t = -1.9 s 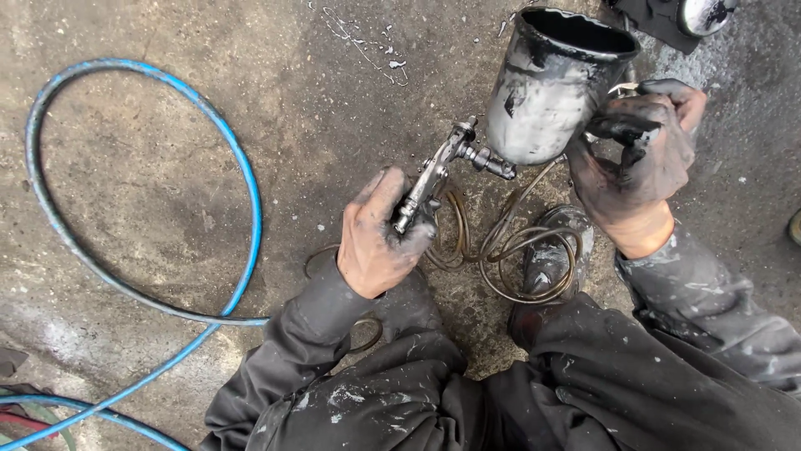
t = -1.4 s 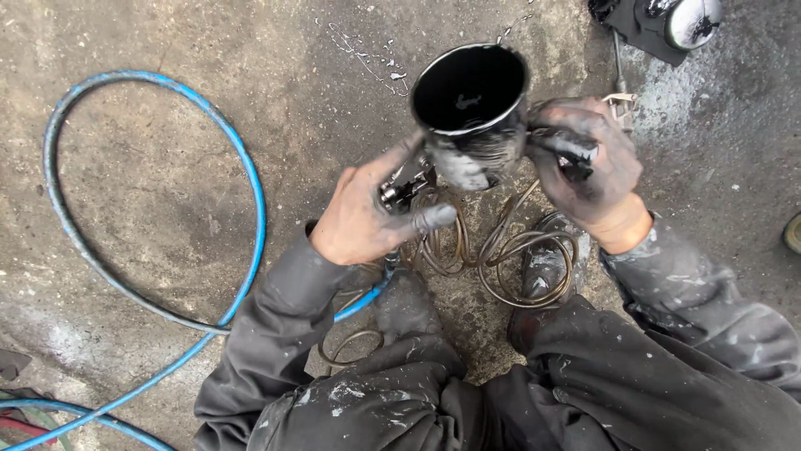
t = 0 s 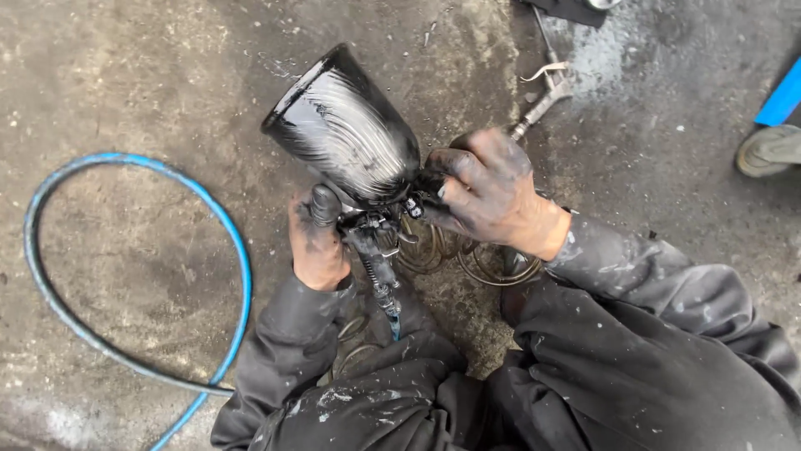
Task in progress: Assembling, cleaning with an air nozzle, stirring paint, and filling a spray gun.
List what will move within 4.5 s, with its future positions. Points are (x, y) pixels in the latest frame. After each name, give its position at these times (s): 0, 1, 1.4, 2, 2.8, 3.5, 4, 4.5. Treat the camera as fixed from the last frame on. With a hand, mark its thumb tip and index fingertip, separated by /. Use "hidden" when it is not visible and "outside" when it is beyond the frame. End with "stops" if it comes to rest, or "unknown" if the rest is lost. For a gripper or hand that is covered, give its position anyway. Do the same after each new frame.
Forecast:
metal spray gun with paint cup: (357, 175) (391, 223) (354, 177) (328, 164) (395, 157) (393, 166) (398, 151) (387, 155)
left hand: (324, 196)/(359, 217) (394, 272)/(387, 253) (362, 210)/(347, 208) (336, 196)/(315, 162) (380, 199)/(372, 180) (376, 212)/(382, 192) (373, 192)/(378, 171) (357, 191)/(367, 175)
right hand: (412, 214)/(442, 190) (436, 269)/(460, 243) (570, 49)/outside (607, 2)/outside (487, 186)/(503, 124) (493, 203)/(470, 121) (484, 175)/(498, 186) (490, 163)/(458, 143)

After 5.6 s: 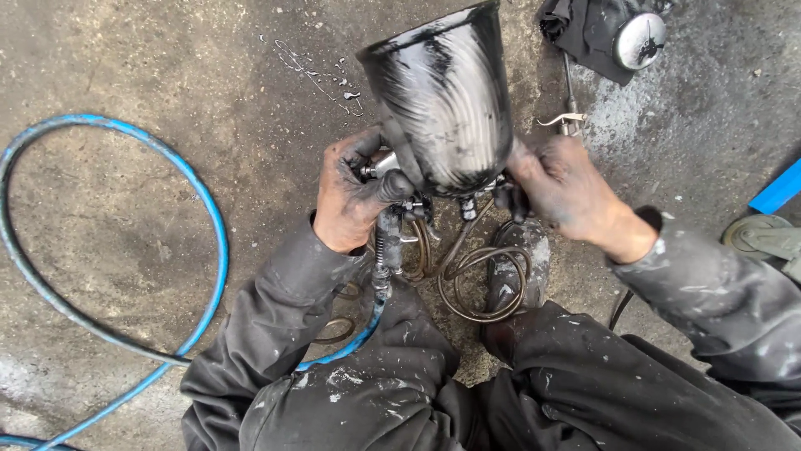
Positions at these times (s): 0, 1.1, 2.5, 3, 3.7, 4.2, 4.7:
metal spray gun with paint cup: (436, 148) (456, 203) (396, 151) (325, 153) (243, 155) (200, 185) (90, 133)
yellow-rimmed bucket of black paint: hidden hidden outside outside outside (570, 96) (384, 21)
left hand: (412, 190)/(410, 162) (459, 251)/(442, 180) (372, 224)/(376, 215) unknown
right hand: (506, 163)/(505, 189) (490, 210)/(485, 218) (723, 176)/(628, 151) outside outside (726, 164)/(694, 138) (616, 58)/outside

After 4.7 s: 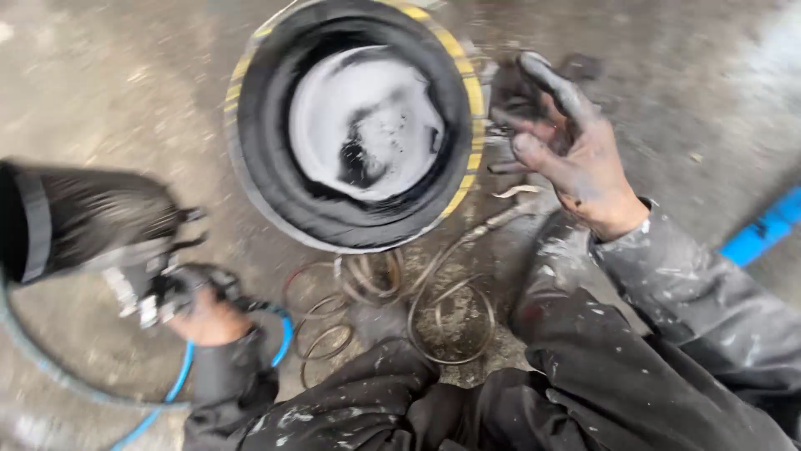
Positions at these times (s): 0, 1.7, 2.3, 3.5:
metal spray gun with paint cup: (106, 238) (73, 272) (103, 280) (139, 269)
long blue stirring stick: (763, 228) (306, 160) (288, 138) (380, 191)
left hand: (176, 291)/(194, 290) (146, 312)/(147, 312) (157, 319)/(128, 303) (181, 313)/(152, 297)
right hand: (521, 140)/(527, 73) (386, 109)/(385, 85) (388, 86)/(357, 71) (470, 186)/(459, 155)

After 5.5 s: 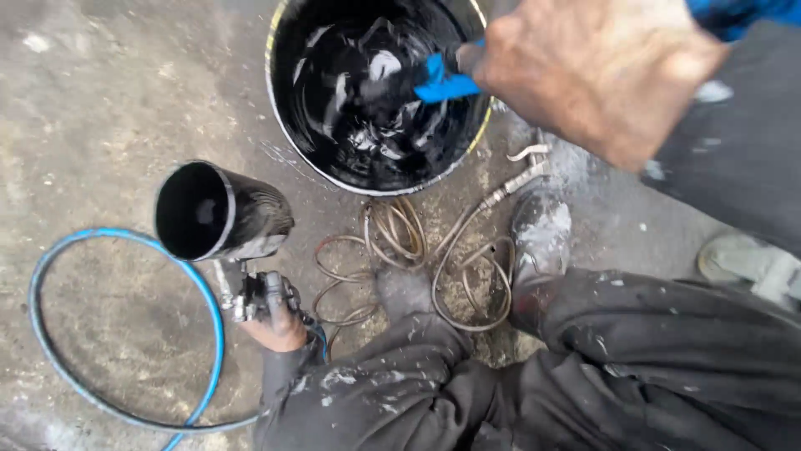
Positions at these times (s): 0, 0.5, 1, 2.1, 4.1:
metal spray gun with paint cup: (232, 232) (225, 236) (229, 231) (214, 251) (155, 264)
long blue stirring stick: (448, 78) (399, 87) (402, 83) (606, 88) outside
left hand: (265, 269)/(252, 257) (264, 283)/(238, 267) (266, 280)/(243, 262) (259, 294)/(233, 278) (218, 288)/(222, 296)
right hand: (564, 110)/(510, 84) (479, 43)/(510, 48) (532, 52)/(520, 26) (726, 191)/(743, 103) (737, 133)/(757, 134)

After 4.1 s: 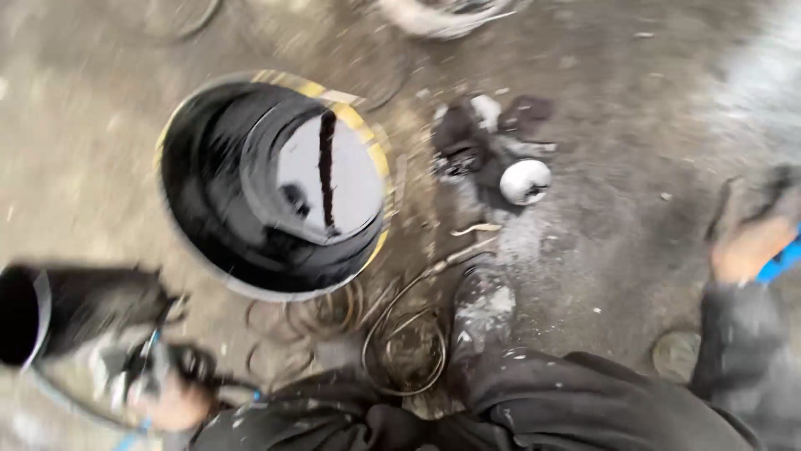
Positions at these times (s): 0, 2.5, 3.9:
metal spray gun with paint cup: (94, 328) (223, 292) (260, 267)
yellow-rimmed bucket of black paint: (275, 185) (469, 251) (282, 274)
long blue stirring stick: (781, 261) (698, 335) (698, 335)
left hand: (160, 347)/(167, 351) (205, 341)/(198, 324) (241, 321)/(213, 288)
right hand: (726, 188)/(749, 193) (624, 224)/(617, 209) (363, 213)/(335, 173)

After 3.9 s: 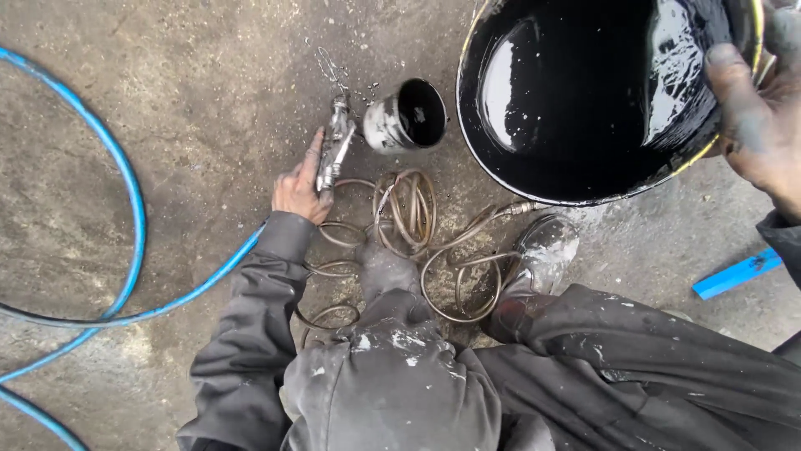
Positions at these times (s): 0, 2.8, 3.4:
metal spray gun with paint cup: (376, 128) (392, 132) (403, 137)
yellow-rimmed bucket of black paint: (607, 90) hidden (638, 107)
left hand: (318, 183)/(318, 131) (348, 188)/(336, 138) (341, 197)/(343, 138)

